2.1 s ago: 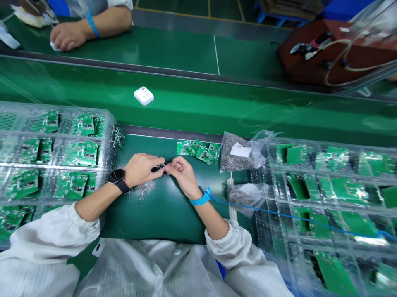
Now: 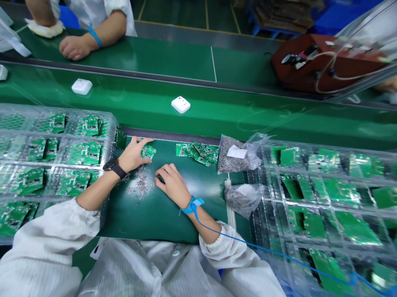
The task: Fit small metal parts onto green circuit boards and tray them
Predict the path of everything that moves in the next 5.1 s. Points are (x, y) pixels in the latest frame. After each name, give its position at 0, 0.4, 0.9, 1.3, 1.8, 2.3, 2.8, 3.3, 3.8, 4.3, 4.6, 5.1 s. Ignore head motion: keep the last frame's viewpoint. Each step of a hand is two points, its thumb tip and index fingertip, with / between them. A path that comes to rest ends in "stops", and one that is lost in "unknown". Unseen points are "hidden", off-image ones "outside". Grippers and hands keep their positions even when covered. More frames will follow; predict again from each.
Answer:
green circuit board: (148, 152) (150, 148) (153, 151) (157, 161) (161, 167) (161, 167) (160, 168) (160, 167) (157, 160) (160, 162) (161, 164) (162, 167)
left hand: (150, 158)/(153, 139) (154, 155)/(157, 147) (160, 153)/(160, 154) (159, 163)/(163, 159) (164, 169)/(163, 168) (164, 168)/(162, 167) (164, 169)/(164, 167) (165, 168)/(166, 165) (164, 164)/(164, 166) (164, 166)/(167, 162) (164, 168)/(167, 164) (166, 169)/(169, 168)
right hand: (157, 177)/(154, 178) (161, 175)/(159, 177) (159, 176)/(159, 178) (163, 168)/(164, 166) (163, 167)/(168, 164) (166, 165)/(167, 164) (165, 166)/(168, 164) (165, 165)/(168, 164) (164, 167)/(164, 168) (168, 166)/(169, 172) (168, 167)/(169, 173) (168, 169)/(170, 175)

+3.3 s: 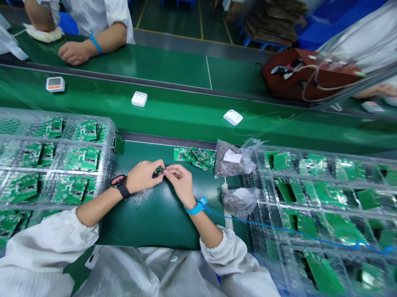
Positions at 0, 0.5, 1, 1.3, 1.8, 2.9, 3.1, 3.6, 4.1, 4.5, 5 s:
green circuit board: (158, 172) (155, 165) (158, 167) (160, 169) (161, 172) (155, 162) (156, 165) (159, 171) (159, 173) (159, 175) (156, 168)
left hand: (164, 173)/(164, 170) (162, 169)/(163, 171) (162, 171)/(165, 167) (163, 173)/(165, 169) (165, 174)/(167, 173) (158, 165)/(161, 162) (160, 167)/(161, 163) (163, 173)/(160, 171) (163, 173)/(160, 172) (164, 174)/(160, 175) (163, 168)/(159, 170)
right hand: (164, 170)/(166, 169) (162, 172)/(163, 173) (167, 171)/(167, 177) (166, 172)/(168, 178) (166, 174)/(169, 180) (142, 197)/(140, 198) (165, 171)/(165, 172) (165, 171)/(165, 171) (166, 171)/(165, 175) (166, 171)/(165, 176) (164, 172)/(162, 171)

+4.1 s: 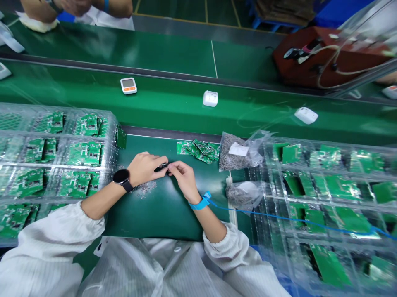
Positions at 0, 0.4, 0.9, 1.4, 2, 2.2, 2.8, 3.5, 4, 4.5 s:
green circuit board: (162, 167) (162, 169) (159, 162) (166, 162) (201, 150) hidden hidden hidden hidden hidden
green circuit board: hidden hidden hidden hidden hidden hidden (129, 133) (150, 147) (146, 149) (156, 156)
left hand: (166, 167)/(163, 166) (167, 168)/(162, 169) (166, 162)/(162, 164) (162, 153)/(161, 153) (131, 147)/(138, 142) (131, 145)/(138, 140) (132, 143)/(138, 134) (158, 154)/(150, 146) (151, 149)/(157, 140) (167, 165)/(169, 149)
right hand: (169, 165)/(168, 169) (168, 165)/(168, 170) (167, 165)/(165, 165) (170, 163)/(173, 170) (197, 155)/(192, 152) (176, 162)/(172, 161) (147, 194)/(148, 190) (140, 198)/(139, 198) (140, 196)/(138, 194) (169, 164)/(166, 161)

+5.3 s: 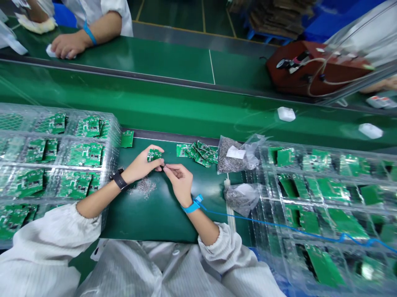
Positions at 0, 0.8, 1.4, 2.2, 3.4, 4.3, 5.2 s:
green circuit board: (154, 155) (160, 163) (160, 166) (162, 168) (161, 166) (156, 161) (151, 158)
left hand: (165, 161)/(163, 152) (165, 166)/(165, 164) (162, 168)/(163, 169) (166, 173)/(165, 167) (165, 167)/(163, 164) (161, 162)/(162, 161) (157, 158)/(159, 157)
right hand: (165, 168)/(165, 166) (167, 166)/(167, 165) (165, 169)/(164, 167) (164, 173)/(167, 170) (163, 173)/(169, 168) (150, 188)/(149, 186) (153, 182)/(152, 186)

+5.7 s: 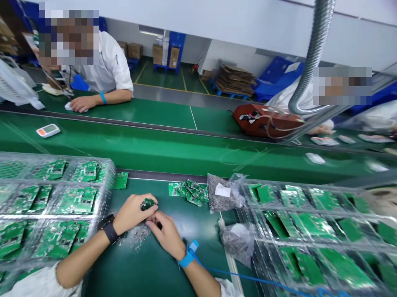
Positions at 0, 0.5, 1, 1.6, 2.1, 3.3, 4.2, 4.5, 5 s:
green circuit board: (148, 204) (148, 205) (149, 205) (148, 203) (147, 202) (150, 207) (148, 207) (148, 213) (136, 227)
left hand: (156, 204)/(158, 205) (157, 206)/(159, 206) (156, 209)/(160, 204) (153, 208)/(158, 203) (153, 207)/(158, 201) (155, 212)/(160, 207) (157, 212)/(159, 208) (154, 217)/(159, 214) (145, 228)/(149, 221)
right hand: (148, 221)/(146, 224) (148, 222)/(147, 225) (158, 209)/(157, 208) (159, 210)/(158, 206) (156, 213)/(156, 211) (159, 212)/(158, 217) (157, 215)/(158, 215) (156, 215)/(156, 215) (148, 229)/(146, 227)

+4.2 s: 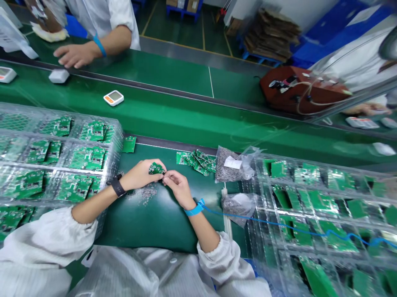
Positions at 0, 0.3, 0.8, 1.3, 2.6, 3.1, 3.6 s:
green circuit board: (156, 169) (155, 174) (144, 185) (139, 181) (114, 197) hidden hidden
left hand: (164, 175)/(166, 172) (160, 179)/(165, 177) (152, 187)/(155, 183) (142, 181)/(146, 175) unknown
right hand: (164, 178)/(163, 179) (162, 178)/(161, 178) (154, 189)/(152, 187) (152, 189)/(151, 191) (126, 149)/(130, 139) unknown

